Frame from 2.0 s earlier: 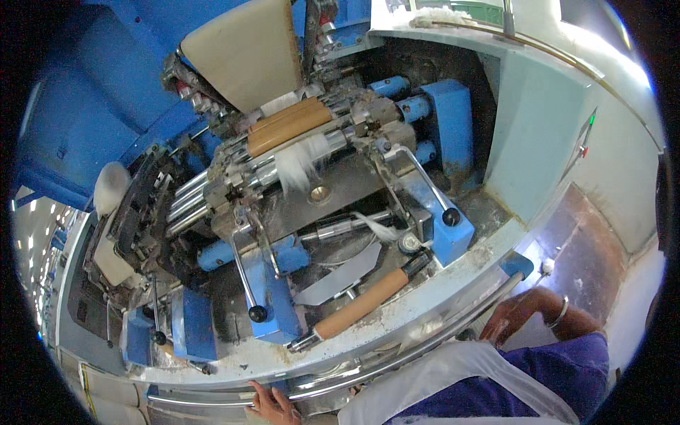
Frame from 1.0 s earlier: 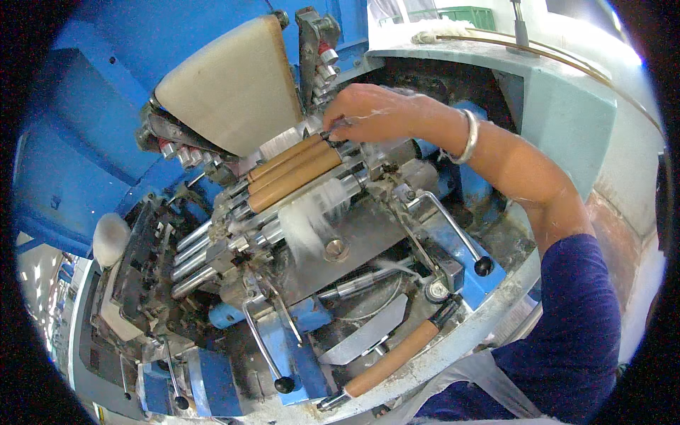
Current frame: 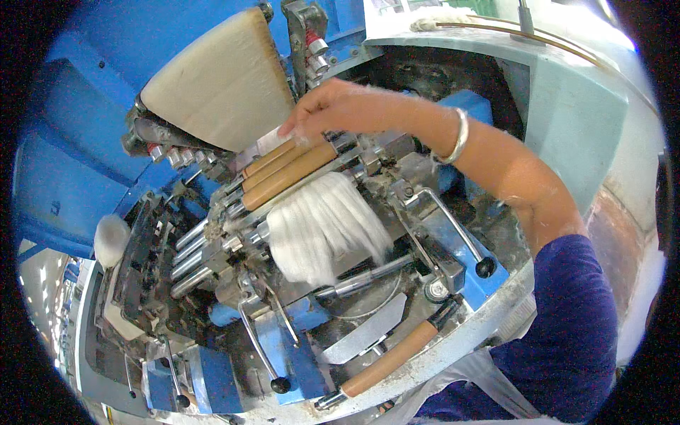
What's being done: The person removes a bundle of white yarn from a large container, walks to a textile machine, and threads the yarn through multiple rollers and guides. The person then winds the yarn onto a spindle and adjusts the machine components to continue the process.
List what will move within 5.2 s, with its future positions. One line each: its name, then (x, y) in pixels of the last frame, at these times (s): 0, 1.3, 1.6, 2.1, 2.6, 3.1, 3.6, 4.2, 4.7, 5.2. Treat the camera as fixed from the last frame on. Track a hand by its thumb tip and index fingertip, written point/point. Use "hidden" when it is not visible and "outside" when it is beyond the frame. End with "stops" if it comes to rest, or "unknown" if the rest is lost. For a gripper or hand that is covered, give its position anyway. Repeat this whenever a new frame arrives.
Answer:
glossy ochre top roller: (290, 176) (278, 166) (283, 170) (288, 172) (279, 165) (283, 170) (290, 168) (286, 174) stops
white cotton sliver sheet: (322, 226) (343, 233) (325, 211) (323, 235) stops
left hand: outside (307, 231)/(346, 201) (329, 278)/(354, 246) (220, 226)/(225, 220) (228, 232)/(231, 232) (199, 221)/(195, 224) (287, 266)/(286, 187) (246, 217)/(247, 197) (243, 209)/(240, 179) (238, 211)/(238, 188)
right hand: (313, 144)/(321, 139) (341, 130)/(321, 120) (346, 139)/(326, 131) (354, 150)/(329, 138) (345, 132)/(320, 121) (348, 140)/(326, 130) (321, 142)/(323, 127) (360, 152)/(345, 136) (347, 155)/(335, 137) (350, 153)/(338, 139)

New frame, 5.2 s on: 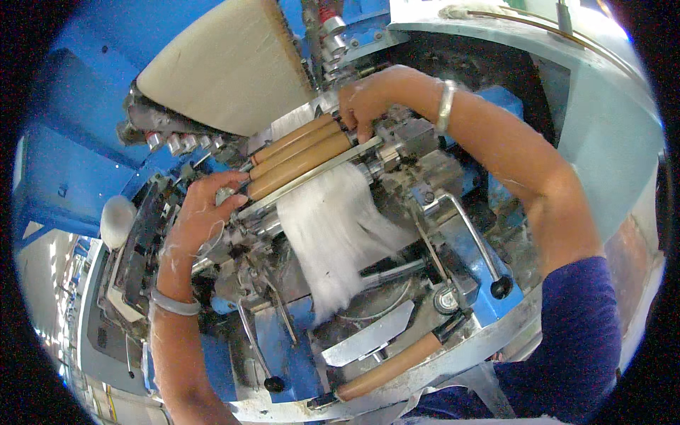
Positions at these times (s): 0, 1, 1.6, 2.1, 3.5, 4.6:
tan rubber top roller: (389, 368) (380, 372) (304, 276) (289, 179) (309, 180) (309, 180)
left hand: (243, 201)/(244, 176) (217, 364)/(196, 325) (166, 335)/(144, 300) (200, 256)/(196, 229) (210, 193)/(208, 179) (180, 371)/(169, 376)
right hand: (367, 143)/(356, 128) (416, 373)/(409, 348) (349, 258)/(338, 239) (321, 178)/(302, 154) (346, 140)/(337, 123) (354, 363)/(342, 362)

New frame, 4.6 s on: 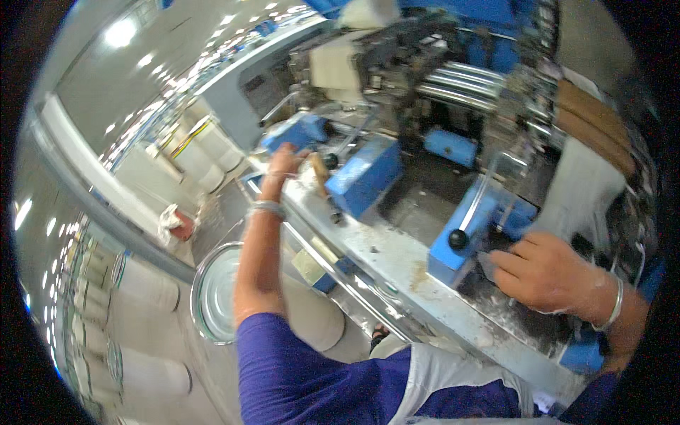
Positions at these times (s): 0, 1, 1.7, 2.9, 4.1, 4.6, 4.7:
tan rubber top roller: (320, 172) (279, 157) (614, 170) (599, 166) (605, 164) (611, 164) (611, 164)
left hand: (315, 156)/(296, 151) (278, 142)/(282, 142) (591, 182)/(614, 154) (527, 141)/(544, 118) (520, 126)/(519, 87) (502, 50)/(507, 40) (507, 53)/(512, 41)
right hand: (514, 288)/(511, 277) (505, 301)/(505, 288) (508, 285)/(509, 276) (628, 198)/(629, 169) (641, 199)/(643, 160) outside outside

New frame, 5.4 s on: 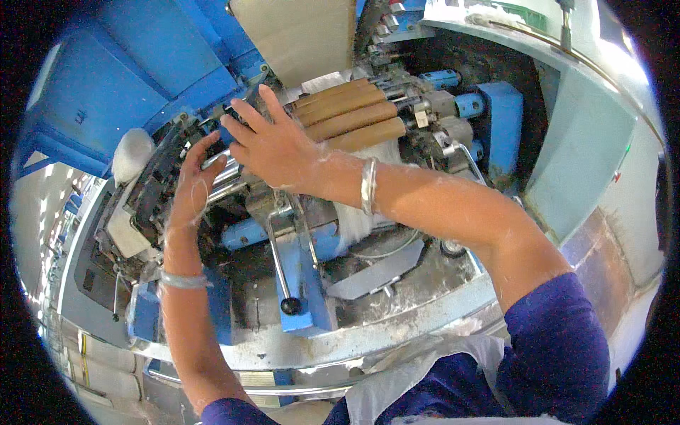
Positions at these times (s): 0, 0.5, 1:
chrome locking lever with black knob: (277, 263) (250, 236) (275, 192)
left hand: (222, 161)/(216, 139) (213, 253)/(200, 203) (139, 135)/(136, 111)
right hand: (245, 162)/(236, 148) (273, 215)/(298, 194) (345, 166)/(366, 149)

